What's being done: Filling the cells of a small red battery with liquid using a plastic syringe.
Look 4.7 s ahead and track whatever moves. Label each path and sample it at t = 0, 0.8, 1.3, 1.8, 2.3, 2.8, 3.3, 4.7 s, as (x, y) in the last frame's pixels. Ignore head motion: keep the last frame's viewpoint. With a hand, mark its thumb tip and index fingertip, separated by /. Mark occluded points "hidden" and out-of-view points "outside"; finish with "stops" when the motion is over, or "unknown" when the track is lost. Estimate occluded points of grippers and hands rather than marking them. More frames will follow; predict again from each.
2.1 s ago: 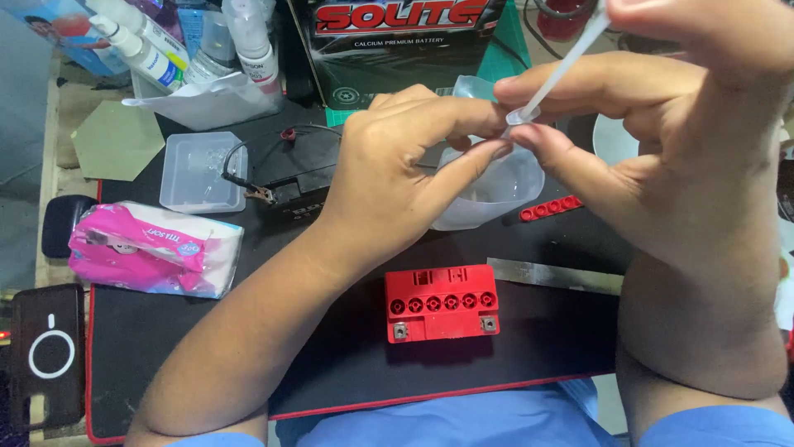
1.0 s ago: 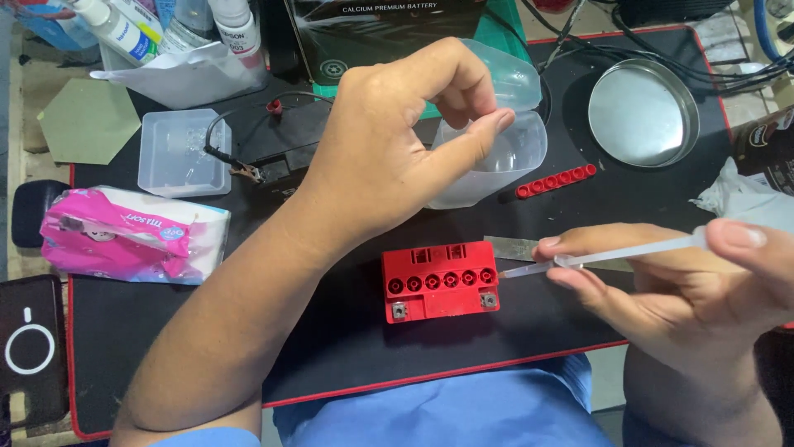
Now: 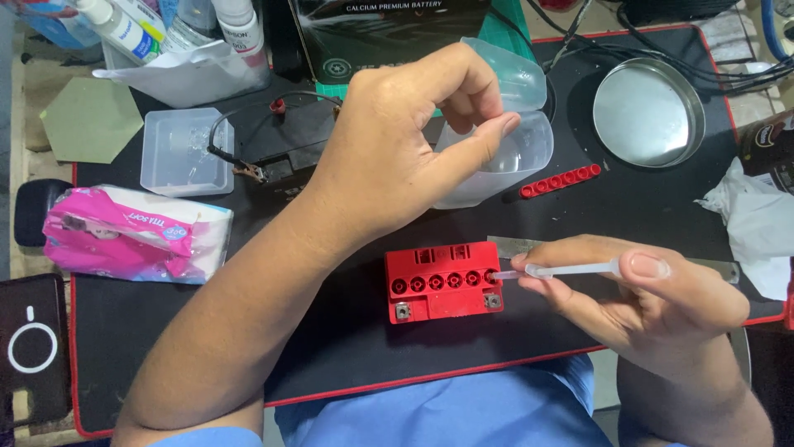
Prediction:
clear plastic syringe: (538, 271) (537, 273) (534, 275) (532, 275) (530, 277) (532, 274) (682, 150) (511, 79)
left hand: (513, 121)/(489, 129) (516, 122)/(490, 129) (515, 125)/(490, 128) (514, 127)/(490, 130) (516, 126)/(492, 129) (518, 128)/(493, 131) (516, 99)/(490, 110) (501, 100)/(479, 97)
right hand: (629, 271)/(543, 260) (535, 281)/(613, 262) (542, 286)/(582, 266) (539, 285)/(566, 268) (542, 293)/(553, 281) (545, 287)/(559, 275) (769, 129)/(706, 107) (521, 62)/(532, 67)

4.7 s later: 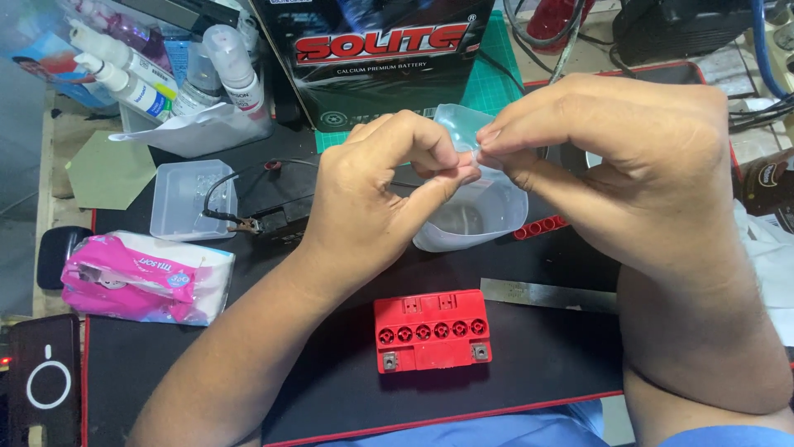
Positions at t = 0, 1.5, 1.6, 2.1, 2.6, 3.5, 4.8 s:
clear plastic syringe: (475, 155) (488, 157) (490, 156) (494, 157) (491, 158) (494, 157) (510, 175)
left hand: (471, 170)/(448, 169) (475, 173)/(443, 180) (475, 174)/(443, 180) (478, 175)/(445, 183) (477, 176)/(444, 181) (479, 175)/(445, 180) (487, 187)/(452, 197)
right hand: (481, 143)/(490, 150) (513, 110)/(538, 124) (526, 106)/(556, 117) (545, 101)/(588, 108) (543, 100)/(596, 102) (529, 125)/(599, 87) (515, 195)/(613, 97)

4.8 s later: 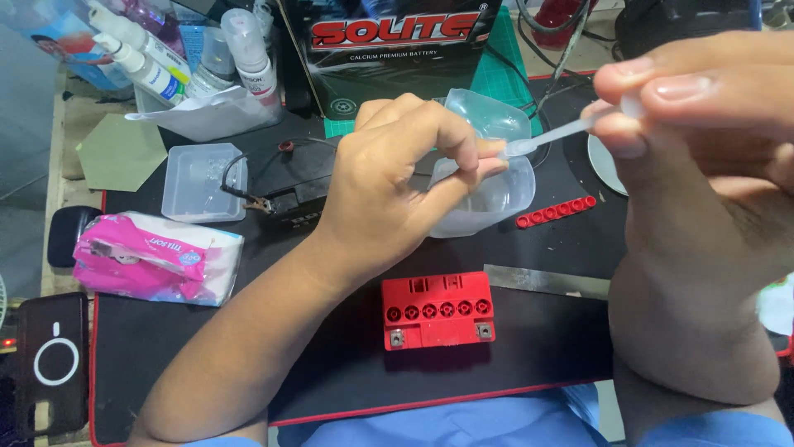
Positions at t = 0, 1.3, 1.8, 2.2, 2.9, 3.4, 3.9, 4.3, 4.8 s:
clear plastic syringe: (521, 148) (491, 307) (490, 303) (478, 305) (480, 307) (480, 308) (475, 307) (473, 305) (469, 303)
left hand: (498, 163)/(465, 170) (460, 315)/(437, 316) (457, 310)/(438, 312) (454, 309)/(438, 312) (458, 307)/(432, 316) (466, 314)/(433, 319) stops
right hand: (526, 166)/(621, 69) (488, 329)/(534, 305) (489, 321)/(519, 298) (486, 324)/(513, 301) (494, 325)/(515, 311) (502, 320)/(506, 312) (509, 309)/(493, 311) (515, 294)/(485, 310) (497, 304)/(475, 309)

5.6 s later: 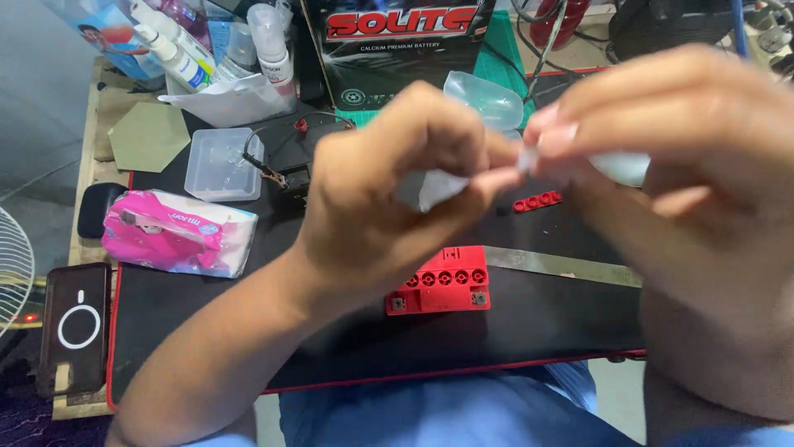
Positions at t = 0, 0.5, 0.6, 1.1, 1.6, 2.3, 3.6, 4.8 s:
clear plastic syringe: (525, 161) (494, 104) (487, 102) (481, 105) (487, 103) (489, 99) (494, 103) (497, 101)
left hand: (510, 186)/(473, 167) (496, 120)/(468, 95) (491, 119)/(467, 98) (478, 113)/(462, 110) (478, 116)/(437, 122) (480, 115)/(439, 127) (483, 120)/(446, 132) (484, 117)/(458, 128)
right hand: (515, 190)/(521, 178) (500, 91)/(505, 91) (490, 97)/(496, 95) (488, 96)/(494, 98) (496, 88)/(501, 91) (501, 70)/(505, 85) (531, 51)/(571, 58) (547, 50)/(591, 58)

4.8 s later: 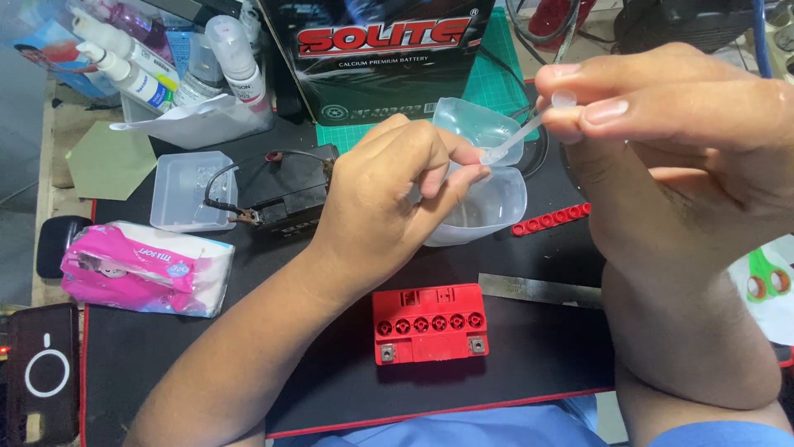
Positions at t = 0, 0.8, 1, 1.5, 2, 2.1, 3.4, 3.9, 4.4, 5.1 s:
clear plastic syringe: (494, 155) (495, 157) (494, 157) (495, 158) (491, 155) (489, 154) (566, 321) (520, 330) (512, 330) (506, 329)
left hand: (478, 166)/(449, 181) (479, 169)/(439, 189) (481, 168)/(440, 189) (477, 168)/(433, 194) (472, 166)/(433, 188) (471, 167)/(427, 188) (487, 214)/(430, 210) (486, 209)/(434, 209) stops
right hand: (554, 101)/(612, 121) (551, 102)/(606, 125) (551, 101)/(604, 124) (547, 104)/(604, 125) (541, 115)/(578, 55) (497, 143)/(515, 65) (574, 323)/(598, 316) (534, 344)/(626, 325) (527, 341)/(577, 320) (520, 327)/(549, 316)

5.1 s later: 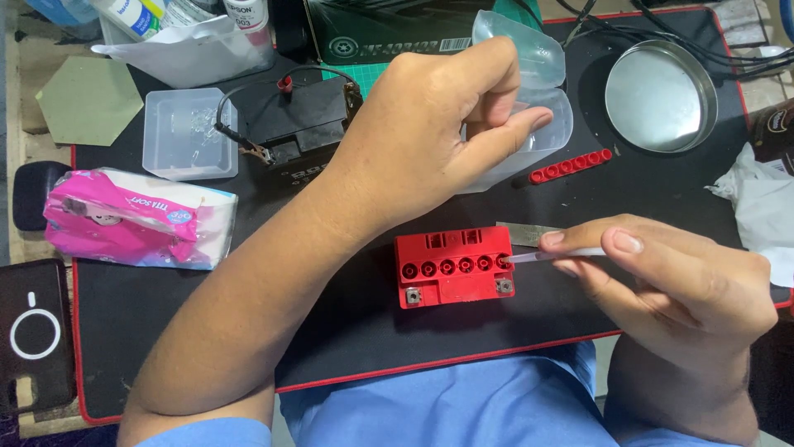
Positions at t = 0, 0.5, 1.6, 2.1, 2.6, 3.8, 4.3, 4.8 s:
clear plastic syringe: (553, 255) (552, 255) (544, 252) (551, 259) (682, 81) (539, 52) stops
left hand: (541, 119)/(487, 118) (542, 117)/(488, 117) (541, 117)/(490, 117) (544, 117)/(489, 117) (525, 21)/(477, 73) (527, 72)/(527, 65) (525, 79)/(521, 74) (524, 80)/(522, 74)
right hand: (562, 256)/(611, 232) (569, 258)/(590, 241) (563, 247)/(557, 239) (577, 254)/(573, 244) outside/(740, 20) (554, 40)/(555, 36) (565, 16)/(558, 37) outside/(567, 28)

